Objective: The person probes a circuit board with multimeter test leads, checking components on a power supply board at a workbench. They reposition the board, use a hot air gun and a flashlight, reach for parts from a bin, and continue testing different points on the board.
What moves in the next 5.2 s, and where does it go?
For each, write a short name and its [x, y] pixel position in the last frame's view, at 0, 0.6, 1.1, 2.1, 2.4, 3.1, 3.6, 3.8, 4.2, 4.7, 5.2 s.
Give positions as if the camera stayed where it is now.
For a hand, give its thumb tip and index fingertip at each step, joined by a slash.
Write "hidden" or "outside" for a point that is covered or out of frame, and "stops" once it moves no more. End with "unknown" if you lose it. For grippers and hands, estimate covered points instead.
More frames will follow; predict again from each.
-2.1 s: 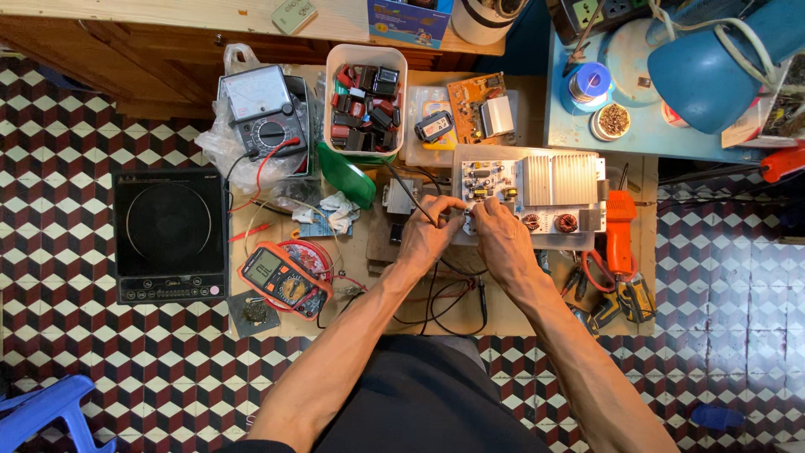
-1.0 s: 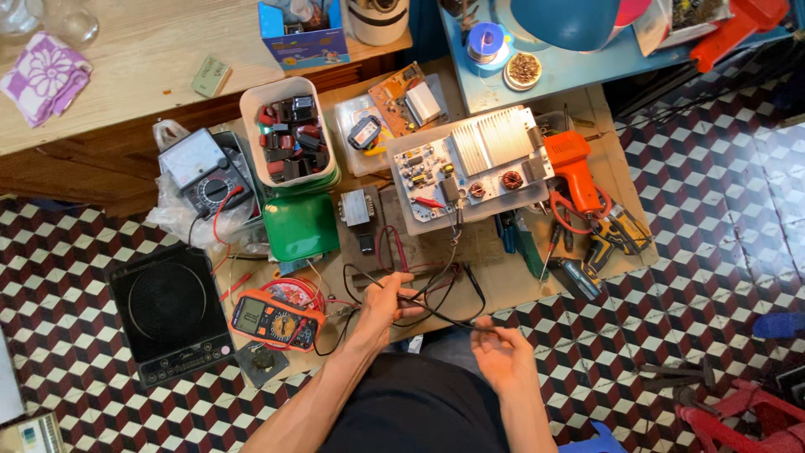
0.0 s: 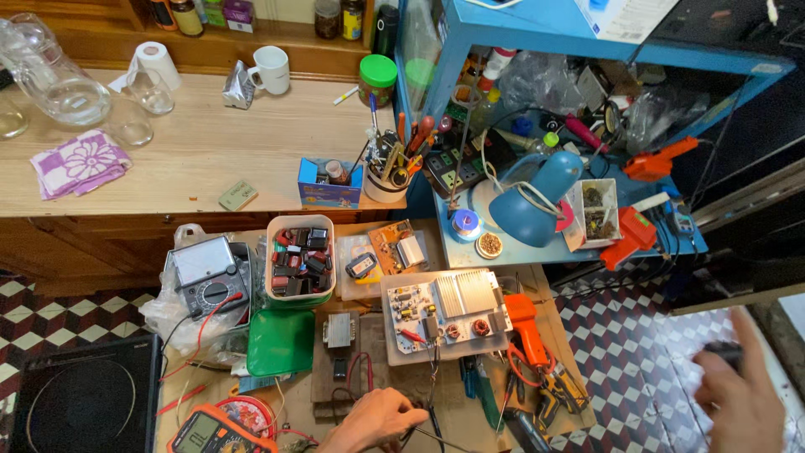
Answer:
dark power cord with plug: [440, 440] [474, 194] [414, 278] [421, 294] [424, 290] [421, 296] [424, 303] [425, 297] [461, 279] stops
left hand: [423, 412]/[408, 424] [477, 208]/[471, 195] [469, 173]/[461, 171] [464, 175]/[465, 170] [469, 176]/[471, 169] [462, 178]/[464, 171] [467, 169]/[468, 164] [465, 173]/[468, 169] [480, 175]/[480, 147] [409, 396]/[388, 378] [420, 405]/[414, 399]
right hand: [709, 347]/[731, 317] [492, 201]/[505, 155] [513, 335]/[512, 317] [521, 358]/[524, 344] [520, 360]/[525, 346] [519, 366]/[524, 353] [543, 358]/[541, 345] [555, 353]/[555, 343] [541, 371]/[537, 356] [500, 414]/[497, 394] [473, 445]/[472, 423]

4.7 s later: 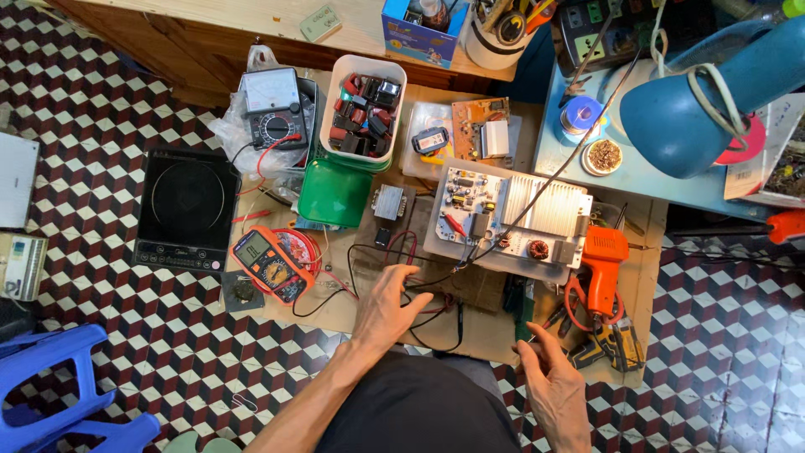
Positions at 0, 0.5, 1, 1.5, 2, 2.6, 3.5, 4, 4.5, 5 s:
dark power cord with plug: [541, 191] [541, 191] [541, 191] [541, 204] [553, 208] [571, 246] [632, 298] [643, 261] stops
left hand: [428, 295]/[414, 270] [440, 306]/[437, 298] [445, 323]/[442, 313] [442, 319]/[436, 312] [441, 318]/[436, 309] [445, 317]/[438, 313] [442, 317]/[434, 310] [422, 294]/[422, 291] [414, 264]/[411, 267] [423, 254]/[421, 257]
right hand: [523, 348]/[531, 328] [480, 362]/[490, 342] [520, 286]/[519, 283] [529, 213]/[542, 220] [542, 215]/[549, 223] [534, 265]/[527, 272] [608, 298]/[609, 305] [596, 307]/[669, 315] [582, 308]/[645, 304] [555, 305]/[606, 291]

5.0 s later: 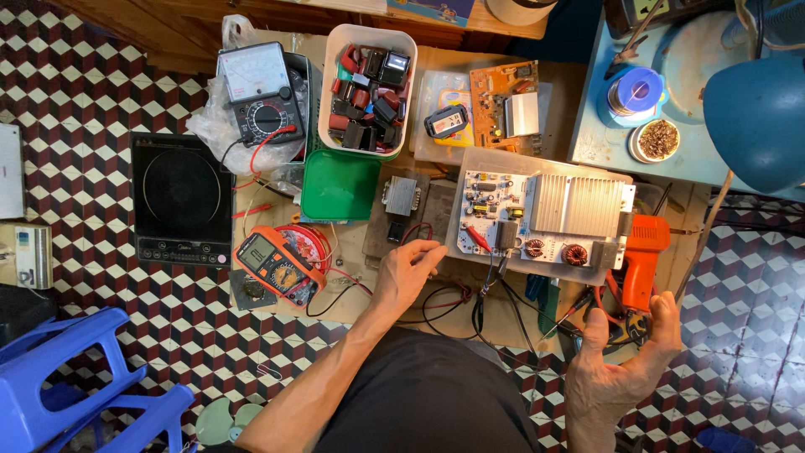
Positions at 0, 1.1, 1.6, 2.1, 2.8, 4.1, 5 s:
orange digital multimeter: [279, 267] [279, 267] [279, 267] [272, 239] [281, 248] [280, 263] [280, 267]
left hand: [442, 251]/[439, 250] [312, 293]/[311, 295] [256, 251]/[249, 250] [266, 238]/[280, 241] [267, 238]/[281, 239] [306, 268]/[297, 267] [297, 276]/[291, 271]
right hand: [594, 314]/[657, 304] [500, 299]/[501, 283] [345, 309]/[341, 298] [284, 250]/[265, 242] [291, 264]/[301, 261] [327, 302]/[347, 285] [321, 294]/[348, 269]

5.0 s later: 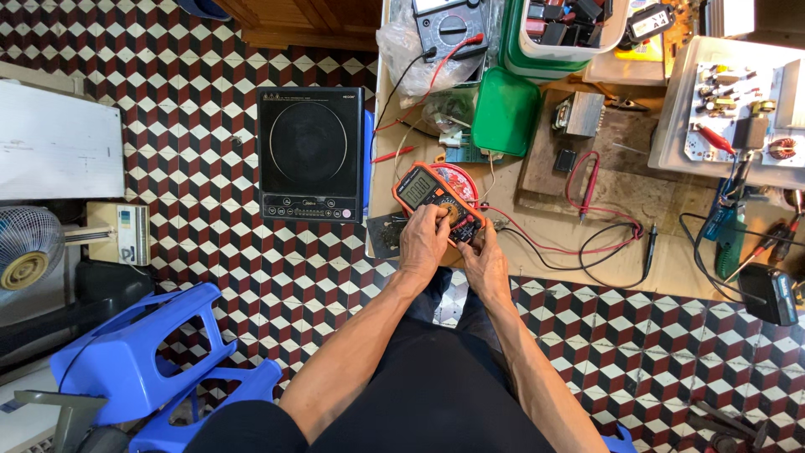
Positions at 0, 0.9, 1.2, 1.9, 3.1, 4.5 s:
orange digital multimeter: [439, 205] [439, 212] [439, 215] [438, 214] [457, 208] [457, 208]
red test probe with lead: [589, 191] [589, 191] [589, 191] [589, 183] [700, 250] [740, 89]
black test probe with lead: [650, 248] [650, 248] [664, 257] [601, 191] outside outside
left hand: [446, 220]/[440, 214] [444, 228]/[436, 205] [444, 232]/[436, 206] [445, 232]/[434, 205] [645, 224]/[653, 215] [701, 124]/[685, 111]
right hand: [461, 245]/[487, 218] [583, 276]/[588, 275] [648, 260]/[670, 265] [579, 188]/[592, 188] [696, 291]/[699, 261] outside

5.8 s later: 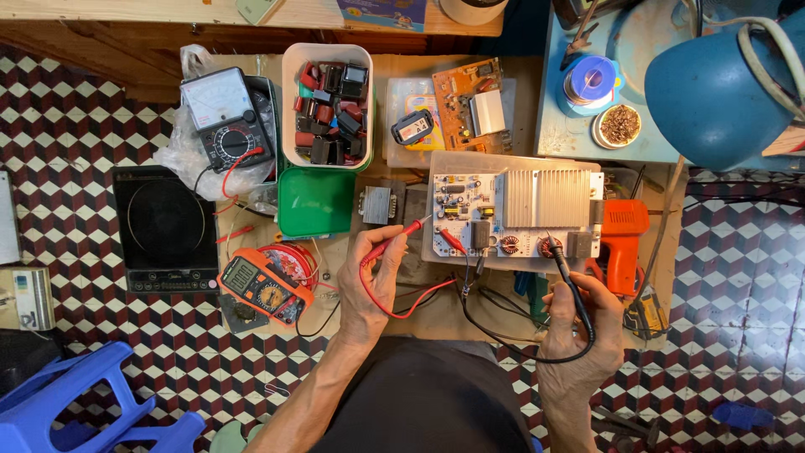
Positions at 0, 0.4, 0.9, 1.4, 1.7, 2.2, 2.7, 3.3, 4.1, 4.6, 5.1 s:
red test probe with lead: [400, 235] [410, 228] [412, 223] [416, 223] [424, 225] [435, 221] [445, 203] [445, 206] stops
black test probe with lead: [561, 263] [564, 255] [565, 248] [565, 251] [561, 250] [558, 251] [541, 248] [530, 249] [526, 251] [527, 252] [521, 257]
left hand: [399, 243]/[396, 233] [410, 237]/[405, 228] [416, 233]/[409, 222] [418, 234]/[410, 222] [426, 235]/[420, 223] [438, 228]/[433, 212] [450, 210]/[443, 196] [452, 210]/[446, 200] stops
right hand: [562, 288]/[576, 278] [560, 285]/[573, 269] [561, 280]/[572, 261] [563, 283]/[573, 264] [559, 284]/[569, 264] [558, 284]/[568, 264] [544, 277]/[553, 258] [536, 276]/[543, 259] [530, 277]/[538, 260] [532, 278]/[539, 261] [523, 280]/[532, 263]

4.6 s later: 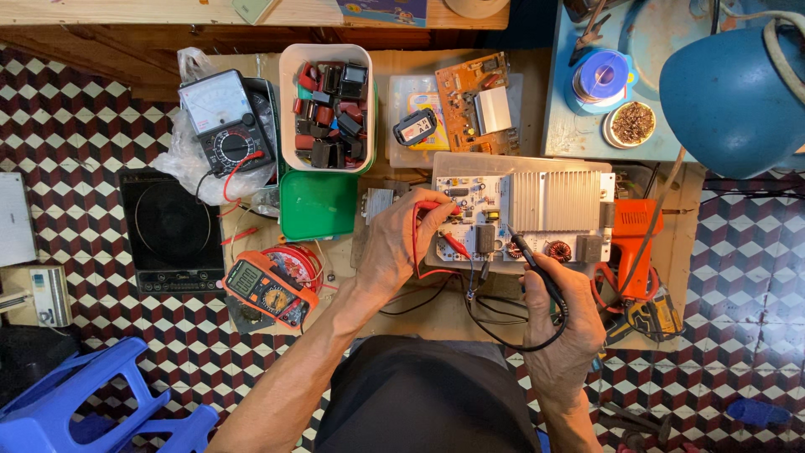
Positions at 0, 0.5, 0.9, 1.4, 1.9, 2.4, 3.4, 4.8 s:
dark power cord with plug: [649, 233] [649, 233] [649, 233] [649, 233] [649, 233] [649, 233] [611, 219] [616, 213]
red test probe with lead: [438, 206] [438, 207] [437, 209] [435, 290] [415, 277] [397, 243] [379, 227] [379, 227]
black test probe with lead: [525, 250] [519, 255] [518, 256] [418, 289] [396, 292] [397, 227] [385, 235] [385, 235]
left hand: [448, 212]/[441, 201] [448, 213]/[442, 202] [447, 213]/[441, 202] [404, 282]/[427, 286] [385, 271]/[405, 272] [394, 245]/[391, 227] [416, 246]/[413, 234] [424, 232]/[426, 222]
right hand: [530, 277]/[538, 259] [521, 279]/[530, 261] [522, 280]/[531, 262] [416, 326]/[420, 298] [416, 342]/[408, 313] [524, 344]/[532, 318] [616, 223]/[600, 214] [597, 222]/[596, 218]

